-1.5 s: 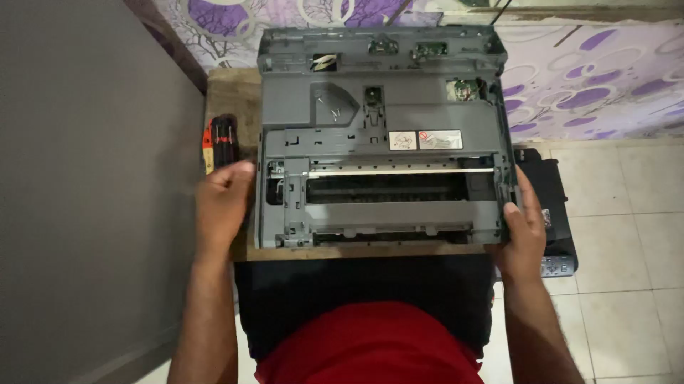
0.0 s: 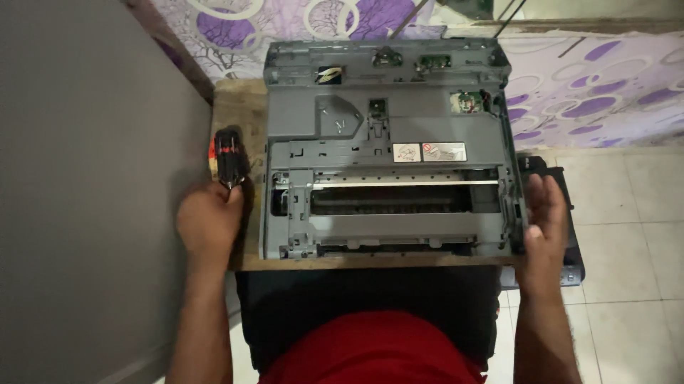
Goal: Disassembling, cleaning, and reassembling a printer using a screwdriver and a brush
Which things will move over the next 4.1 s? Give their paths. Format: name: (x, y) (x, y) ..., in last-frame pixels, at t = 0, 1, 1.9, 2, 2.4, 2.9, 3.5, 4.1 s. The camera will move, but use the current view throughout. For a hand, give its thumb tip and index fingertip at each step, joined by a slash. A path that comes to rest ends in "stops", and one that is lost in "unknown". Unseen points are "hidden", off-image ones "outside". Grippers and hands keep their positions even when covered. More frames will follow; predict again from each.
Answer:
red and black multi-bit screwdriver: (228, 160) (668, 254) (622, 233) (618, 233) (610, 234) (595, 240) (629, 245) (640, 240)
small silver screw: hidden hidden (458, 233) (460, 236) (463, 240) (471, 241) (502, 233) (533, 238)
left hand: (236, 189)/(227, 207) (427, 238)/(457, 242) (467, 239)/(462, 235) (467, 241)/(464, 238) (468, 244)/(468, 237) (471, 244)/(477, 234) (466, 250)/(478, 220) (465, 242)/(475, 226)
right hand: (532, 227)/(549, 181) (643, 268)/(629, 232) (602, 252)/(591, 209) (595, 254)/(585, 210) (580, 255)/(569, 211) (564, 264)/(552, 214) (591, 265)/(585, 217) (605, 252)/(600, 216)

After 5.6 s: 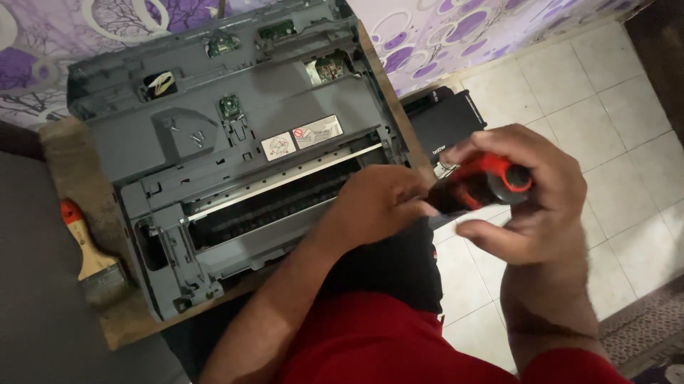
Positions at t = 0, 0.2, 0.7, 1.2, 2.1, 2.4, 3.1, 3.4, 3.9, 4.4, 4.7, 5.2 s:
red and black multi-bit screwdriver: (472, 188) (468, 186) (473, 207) (469, 184) (466, 190) (463, 189) (478, 179) (469, 188) (461, 187) (461, 194) (463, 179) (474, 178)
left hand: (440, 207)/(415, 210) (429, 202)/(428, 204) (428, 203)/(412, 206) (428, 205)/(400, 208) (426, 209)/(404, 208) (425, 206)/(412, 205) (428, 207)/(428, 190) (423, 200)/(407, 207) (421, 204)/(402, 204) (426, 204)/(411, 203) (421, 202)/(416, 194) (343, 197)/(373, 184)
right hand: (453, 228)/(481, 138) (459, 209)/(475, 149) (460, 247)/(465, 186) (459, 202)/(465, 153) (453, 224)/(453, 169) (461, 220)/(460, 150) (444, 215)/(486, 151) (468, 210)/(471, 159) (463, 205)/(456, 159) (461, 211)/(447, 169) (441, 203)/(464, 143) (430, 200)/(494, 123)

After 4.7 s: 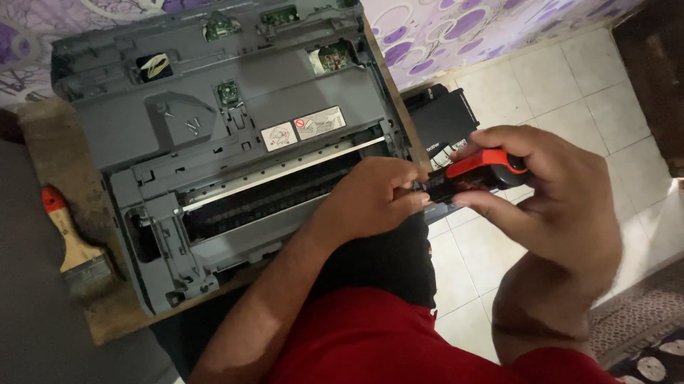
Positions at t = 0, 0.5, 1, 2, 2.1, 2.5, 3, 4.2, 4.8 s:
red and black multi-bit screwdriver: (470, 177) (485, 176) (476, 189) (357, 258) (329, 273) (267, 344) (221, 307) (212, 289) (147, 323)
small silver screw: hidden hidden hidden (275, 313) (270, 301) (265, 297) (212, 254) (210, 283) hidden
left hand: (425, 199)/(419, 191) (348, 192)/(378, 180) (117, 250)/(140, 236) (276, 313)/(283, 306) (267, 302)/(277, 298) (260, 301)/(269, 287) (219, 252)/(209, 248) (210, 283)/(206, 273) (204, 303)/(209, 303)
right hand: (449, 200)/(476, 141) (437, 198)/(508, 121) (430, 207)/(437, 178) (312, 291)/(329, 228) (286, 314)/(293, 251) outside/(243, 324) (192, 366)/(201, 288) (209, 366)/(166, 307) outside/(133, 348)

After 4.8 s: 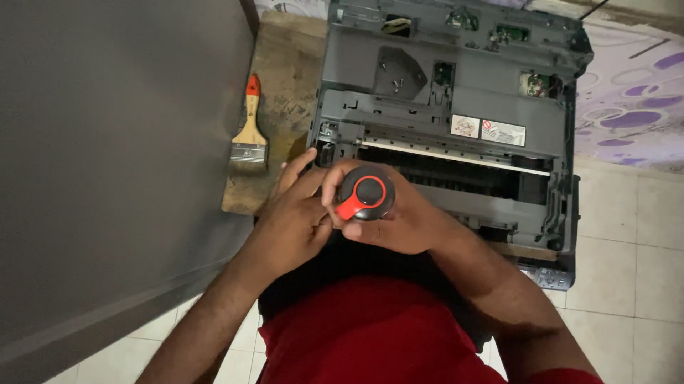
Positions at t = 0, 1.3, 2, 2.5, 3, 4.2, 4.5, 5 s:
red and black multi-bit screwdriver: (363, 196) (342, 183) (348, 202) (355, 194) (333, 207) (347, 211) (354, 210) (339, 194)
left hand: (331, 219)/(334, 221) (322, 211)/(323, 220) (352, 218)/(349, 204) (355, 215)/(344, 200) (347, 219)/(347, 189) (327, 212)/(332, 206) (329, 204)/(315, 212) (349, 215)/(349, 182)
right hand: (338, 233)/(330, 211) (346, 211)/(311, 140) (318, 251)/(310, 175) (317, 241)/(319, 173) (339, 239)/(321, 195) (346, 229)/(302, 178) (349, 233)/(308, 185) (320, 199)/(326, 165)

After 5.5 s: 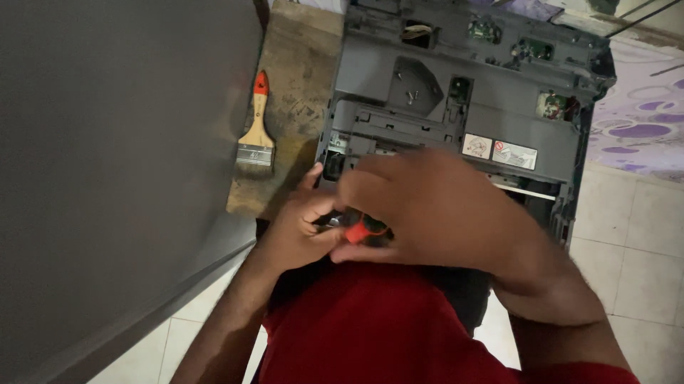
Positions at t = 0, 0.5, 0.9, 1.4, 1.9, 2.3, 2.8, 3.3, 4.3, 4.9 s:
red and black multi-bit screwdriver: (358, 227) (362, 228) (358, 231) (349, 244) (352, 232) (524, 217) (651, 210) (638, 218) (622, 213) (660, 178)
gray printer body: (455, 146) (455, 146) (455, 146) (455, 146) (455, 146) (455, 146) (453, 141) (452, 155) (441, 168) (441, 168)
left hand: (352, 225)/(353, 219) (345, 223)/(358, 219) (344, 223)/(345, 224) (343, 220)/(328, 230) (354, 238)/(350, 214) (328, 179)/(312, 137) (351, 165)/(319, 113) (352, 186)/(318, 132) (390, 127)/(387, 121) (402, 108)/(397, 108)
right hand: (338, 257)/(356, 208) (359, 261)/(319, 210) (342, 264)/(344, 211) (351, 262)/(326, 231) (330, 253)/(330, 210) (451, 232)/(480, 190) (677, 214)/(661, 194) (643, 225)/(621, 205) (621, 221)/(616, 195) (625, 188)/(641, 160)

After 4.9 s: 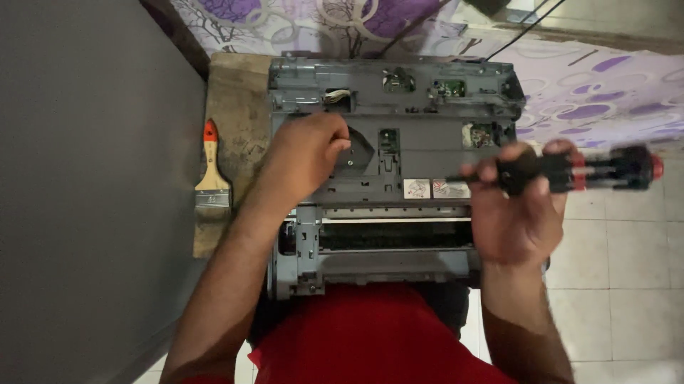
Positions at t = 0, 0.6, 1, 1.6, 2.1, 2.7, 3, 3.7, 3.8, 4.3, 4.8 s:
red and black multi-bit screwdriver: (566, 172) (441, 129) (426, 133) (388, 140) (357, 97) (353, 84) (346, 83) (350, 83) (335, 83) (342, 81) (327, 92)
left hand: (345, 142)/(340, 143) (350, 152)/(344, 148) (355, 154)/(344, 152) (348, 151)/(338, 146) (327, 142)/(330, 135) (316, 133)/(326, 122) (316, 129)/(324, 125) (336, 121)/(325, 134) (333, 124)/(329, 134) (336, 119)/(332, 126) (336, 120)/(332, 125)
right hand: (539, 186)/(549, 157) (411, 141)/(436, 106) (393, 150)/(417, 116) (335, 162)/(345, 117) (320, 128)/(318, 99) (324, 116)/(319, 82) (320, 116)/(312, 91) (322, 106)/outside (329, 112)/(292, 21) (329, 98)/(285, 47) (327, 114)/(287, 78)

